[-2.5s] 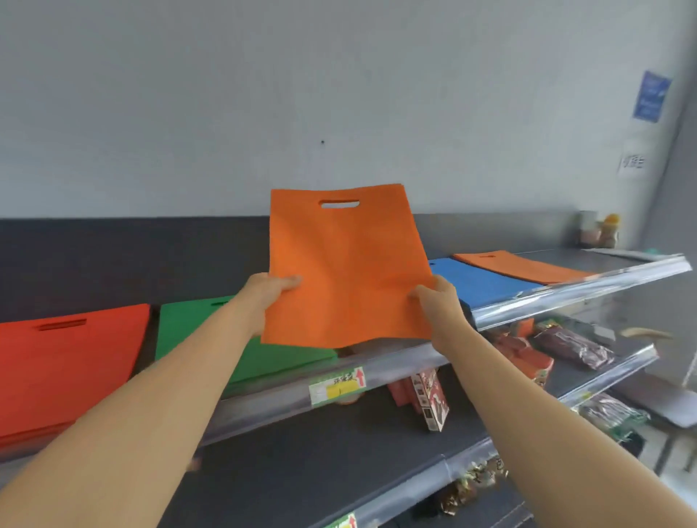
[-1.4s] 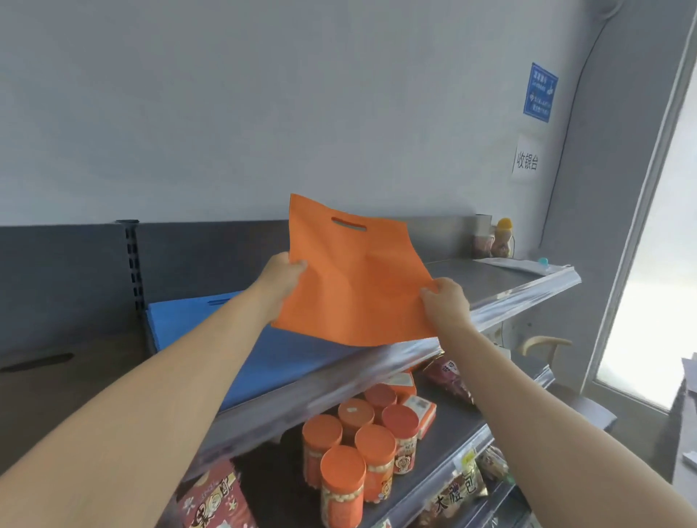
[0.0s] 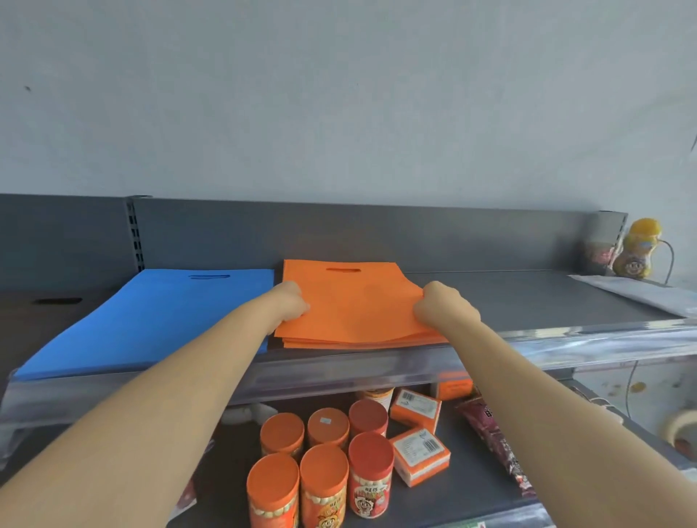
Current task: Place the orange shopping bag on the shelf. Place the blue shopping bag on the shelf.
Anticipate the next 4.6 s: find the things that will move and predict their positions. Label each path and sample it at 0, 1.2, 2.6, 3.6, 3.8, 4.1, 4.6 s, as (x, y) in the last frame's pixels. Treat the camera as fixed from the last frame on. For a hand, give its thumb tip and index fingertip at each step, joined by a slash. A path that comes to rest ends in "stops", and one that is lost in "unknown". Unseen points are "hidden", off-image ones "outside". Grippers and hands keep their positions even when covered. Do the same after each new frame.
orange shopping bag: (351, 303) (354, 302) (290, 283) stops
left hand: (307, 304)/(297, 293) (351, 333)/(335, 318) outside unknown
right hand: (430, 307)/(425, 309) (399, 323)/(420, 318) outside unknown

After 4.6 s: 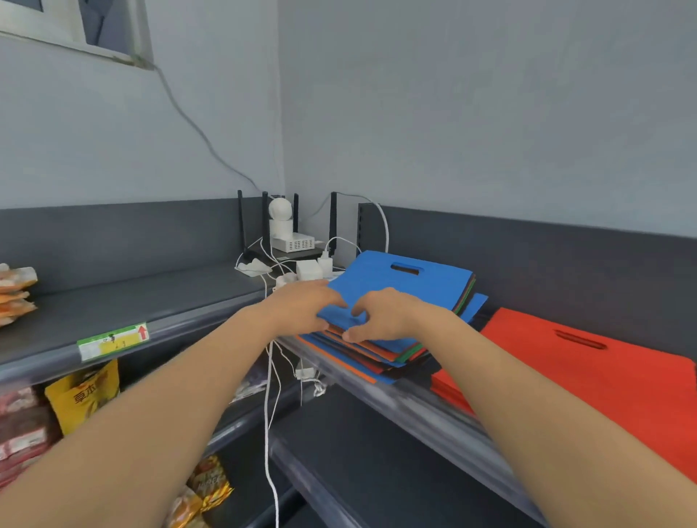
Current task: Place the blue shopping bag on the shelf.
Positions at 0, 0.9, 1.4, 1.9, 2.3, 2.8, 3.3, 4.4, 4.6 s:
blue shopping bag: (397, 287) (388, 286) (389, 278) (383, 307) (397, 318) (510, 310) outside hidden hidden
left hand: (326, 322)/(347, 303) (337, 298)/(332, 306) (358, 281)/(349, 283) (398, 353)/(373, 345) (373, 320)/(379, 323) (411, 322)/(418, 309) (672, 460)/(680, 409) unknown
right hand: (341, 331)/(351, 310) (346, 311)/(362, 319) (397, 288)/(391, 280) (430, 317)/(424, 327) (456, 348)/(447, 340) (595, 389)/(574, 361) outside unknown

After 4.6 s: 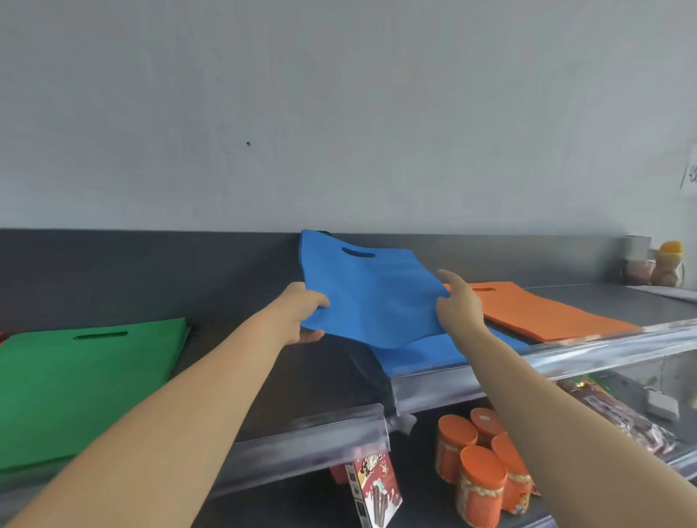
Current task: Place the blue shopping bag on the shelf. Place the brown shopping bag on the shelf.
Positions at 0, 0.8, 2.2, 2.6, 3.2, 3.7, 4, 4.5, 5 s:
blue shopping bag: (370, 294) (407, 323) (392, 313) stops
left hand: (329, 302)/(329, 295) (379, 327)/(383, 323) (300, 344)/(292, 330) outside unknown
right hand: (454, 304)/(441, 270) (507, 326)/(483, 314) (337, 334)/(322, 324) outside outside unknown

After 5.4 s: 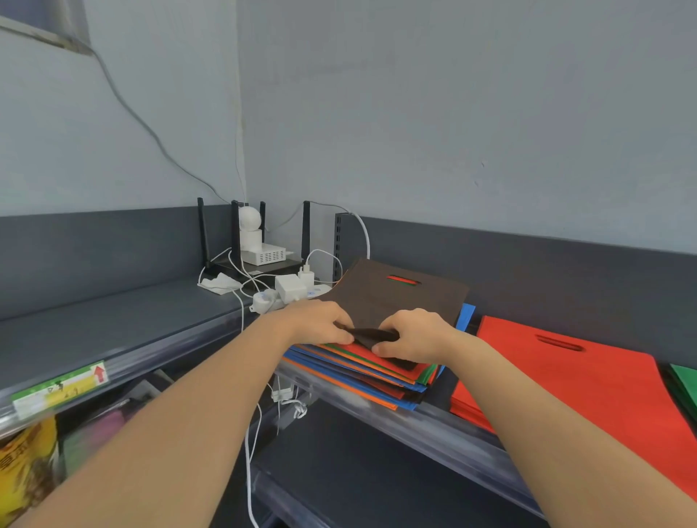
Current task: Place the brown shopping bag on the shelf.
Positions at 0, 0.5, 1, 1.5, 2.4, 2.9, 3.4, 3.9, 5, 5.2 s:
brown shopping bag: (390, 302) (385, 295) (387, 309) (390, 327) (579, 340) outside outside outside outside outside
left hand: (354, 336)/(359, 337) (360, 322)/(355, 309) (389, 325)/(401, 317) (397, 345)/(399, 347) (487, 388)/(456, 341) outside outside outside outside outside
right hand: (368, 342)/(374, 342) (419, 323)/(404, 326) (479, 314)/(449, 335) (452, 356)/(439, 340) outside outside unknown

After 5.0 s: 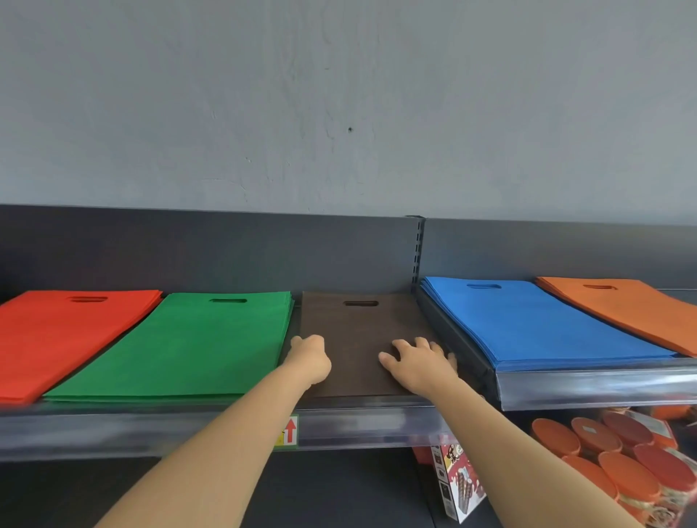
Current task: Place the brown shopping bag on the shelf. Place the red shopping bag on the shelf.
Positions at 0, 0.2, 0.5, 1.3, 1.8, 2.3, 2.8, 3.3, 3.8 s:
brown shopping bag: (362, 341) (361, 340) (383, 334) stops
left hand: (316, 357)/(316, 336) (323, 345)/(320, 328) (285, 330)/(286, 323) outside outside outside outside outside outside
right hand: (382, 350)/(394, 341) (387, 349)/(395, 339) (318, 331)/(323, 323) outside outside outside outside outside outside

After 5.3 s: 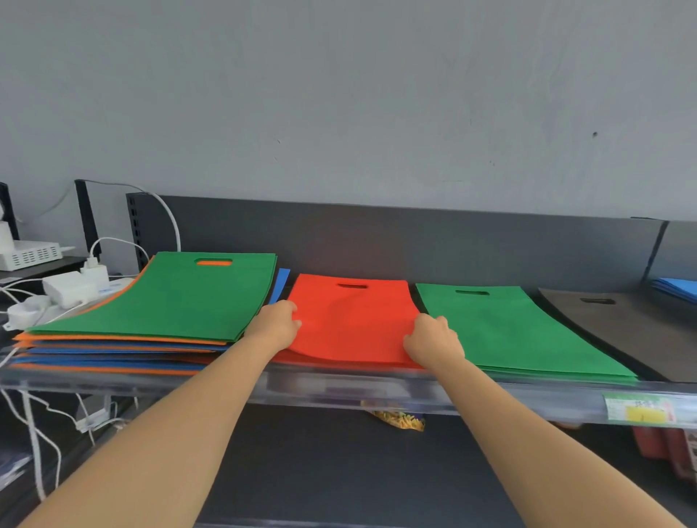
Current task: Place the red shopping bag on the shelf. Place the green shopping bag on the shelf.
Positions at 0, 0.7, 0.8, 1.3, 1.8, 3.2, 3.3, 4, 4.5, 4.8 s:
green shopping bag: (185, 295) (185, 295) (185, 295) (185, 295) (181, 289) (178, 285) (179, 279) (228, 270) (444, 289) (480, 304)
left hand: (297, 317)/(292, 302) (302, 323)/(294, 327) (302, 313)/(295, 320) (283, 299)/(286, 297) (131, 328)/(148, 320) (146, 303)/(140, 306) (142, 294)/(142, 296) (193, 285)/(193, 294) (373, 288)/(358, 273) (415, 301)/(403, 301)
right hand: (416, 336)/(419, 333) (397, 335)/(406, 339) (393, 328)/(405, 335) (304, 309)/(301, 300) (156, 324)/(167, 314) (214, 275)/(251, 265) (241, 265)/(242, 287) (275, 299)/(267, 278) (517, 307)/(500, 287) (560, 310)/(540, 292)

